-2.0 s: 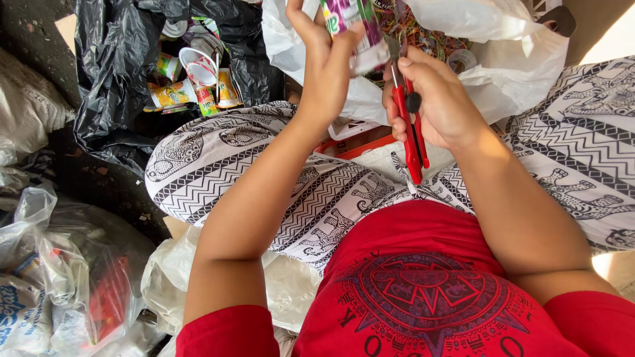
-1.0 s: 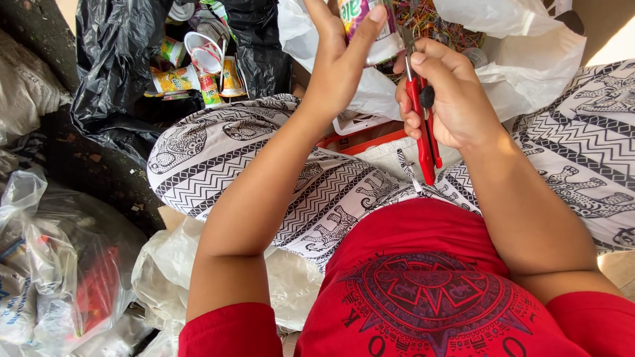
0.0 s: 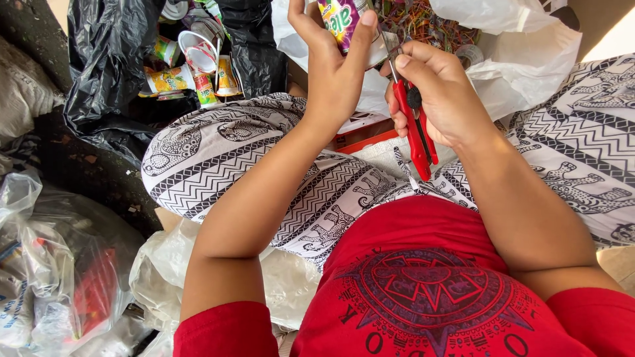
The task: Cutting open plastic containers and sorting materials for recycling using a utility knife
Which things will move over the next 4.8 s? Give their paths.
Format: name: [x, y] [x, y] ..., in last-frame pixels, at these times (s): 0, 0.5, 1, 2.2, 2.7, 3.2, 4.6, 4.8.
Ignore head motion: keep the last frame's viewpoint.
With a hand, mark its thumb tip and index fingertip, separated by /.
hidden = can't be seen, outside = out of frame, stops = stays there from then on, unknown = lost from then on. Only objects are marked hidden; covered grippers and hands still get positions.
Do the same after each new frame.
red utility knife: [410, 112] [409, 116] [419, 113] [414, 119] [415, 121] [415, 115] [455, 76] [458, 76]
purple-label plastic cup: [350, 26] [347, 21] [348, 24] [349, 38] [346, 30] [357, 39] [323, 22] [325, 23]
left hand: [367, 24]/outside [362, 16]/outside [356, 16]/outside [347, 23]/outside [341, 15]/outside [360, 21]/outside outside [312, 1]/outside
right hand: [401, 60]/[388, 72] [398, 68]/[385, 80] [408, 62]/[395, 74] [402, 69]/[388, 82] [402, 70]/[388, 82] [409, 54]/[392, 90] [436, 73]/[455, 93] [439, 74]/[461, 90]

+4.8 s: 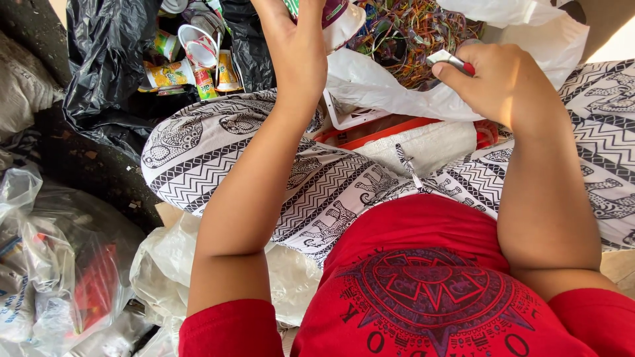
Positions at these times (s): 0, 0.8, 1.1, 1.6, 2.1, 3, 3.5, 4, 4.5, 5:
red utility knife: [463, 69] [468, 88] [468, 89] [459, 86] [412, 105] stops
purple-label plastic cup: [327, 14] [325, 14] [327, 16] [336, 19] [349, 23] [349, 27] stops
left hand: outside outside outside outside [342, 9]/outside [342, 7]/outside [344, 9]/outside [352, 9]/outside [358, 11]/outside [362, 9]/outside
right hand: [444, 68]/[466, 84] [465, 46]/[449, 70] [465, 48]/[443, 39] [449, 45]/[440, 26] [406, 49]/[393, 75] [404, 50]/[393, 76] [401, 51]/[391, 76] stops

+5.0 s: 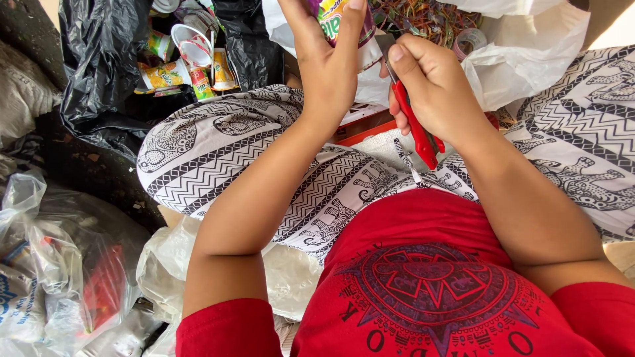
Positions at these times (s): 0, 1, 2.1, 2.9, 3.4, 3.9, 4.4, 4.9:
left hand: [354, 5]/outside outside [343, 7]/outside [340, 7]/outside [356, 8]/outside [344, 8]/outside stops

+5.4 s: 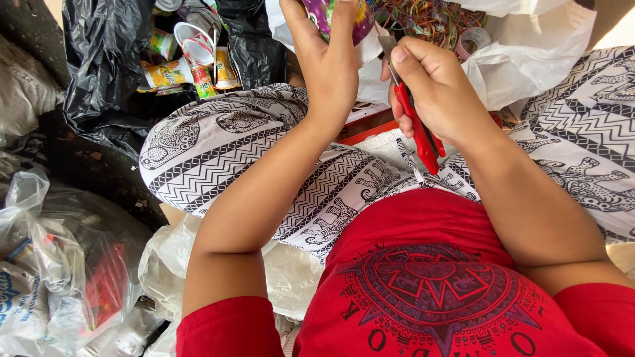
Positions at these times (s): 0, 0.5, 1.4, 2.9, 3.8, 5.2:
red utility knife: [409, 107] [421, 82] [424, 75] [429, 28] [425, 18] [449, 64]
purple-label plastic cup: [343, 24] [351, 27] [366, 40] outside outside outside
green and yellow plastic cup: hidden hidden hidden hidden [146, 209] [249, 134]
left hand: [349, 8]/outside [354, 7]/outside [358, 20]/[373, 18] outside [119, 5]/outside [256, 135]/[269, 118]
right hand: [397, 49]/[387, 78] [389, 67]/[396, 35] [388, 77]/[399, 70] [407, 30]/[410, 27] [406, 27]/[418, 21] [406, 2]/outside

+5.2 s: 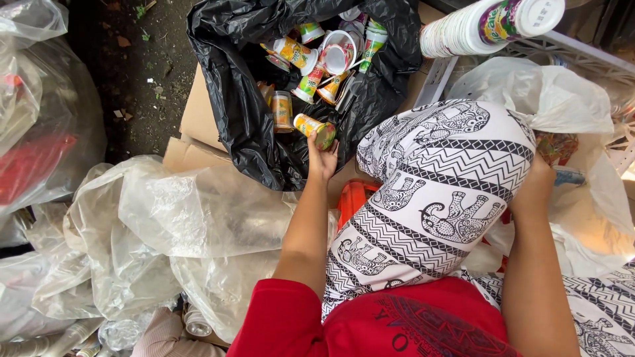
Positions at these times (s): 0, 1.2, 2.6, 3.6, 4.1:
red utility knife: [508, 213] [521, 172] outside outside outside
green and yellow plastic cup: [314, 129] [309, 109] [359, 132] outside outside
left hand: [312, 134]/[325, 131] [329, 122]/[308, 126] [335, 118]/[362, 110] outside outside
right hand: [516, 161]/[513, 156] [508, 163]/[516, 152] [601, 142]/[634, 119] outside outside

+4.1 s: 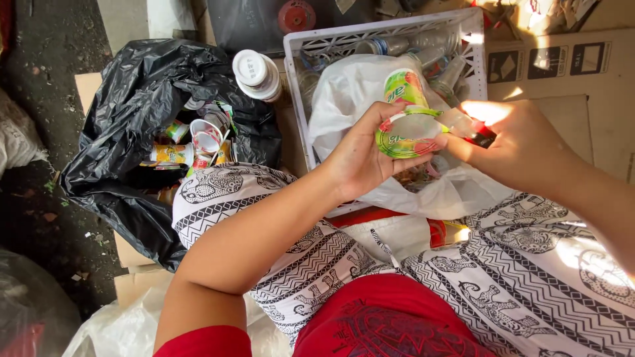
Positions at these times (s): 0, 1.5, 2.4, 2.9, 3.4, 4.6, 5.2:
red utility knife: [480, 136] [455, 144] [450, 146] [473, 125] [461, 128] [437, 133] [449, 129]
green and yellow plastic cup: [407, 111] [383, 122] [390, 124] [380, 112] [373, 113] [377, 111] [371, 106]
left hand: [396, 106]/[418, 108] [388, 119]/[392, 115] [400, 117]/[411, 116] [383, 104]/[400, 99] [376, 103]/[395, 103] [385, 102]/[399, 104] [375, 95]/[393, 93]
right hand: [448, 144]/[473, 148] [450, 152]/[451, 141] [419, 159]/[432, 145] [446, 140]/[460, 104] [451, 128]/[451, 123] [434, 130]/[445, 129] [445, 123]/[454, 127]

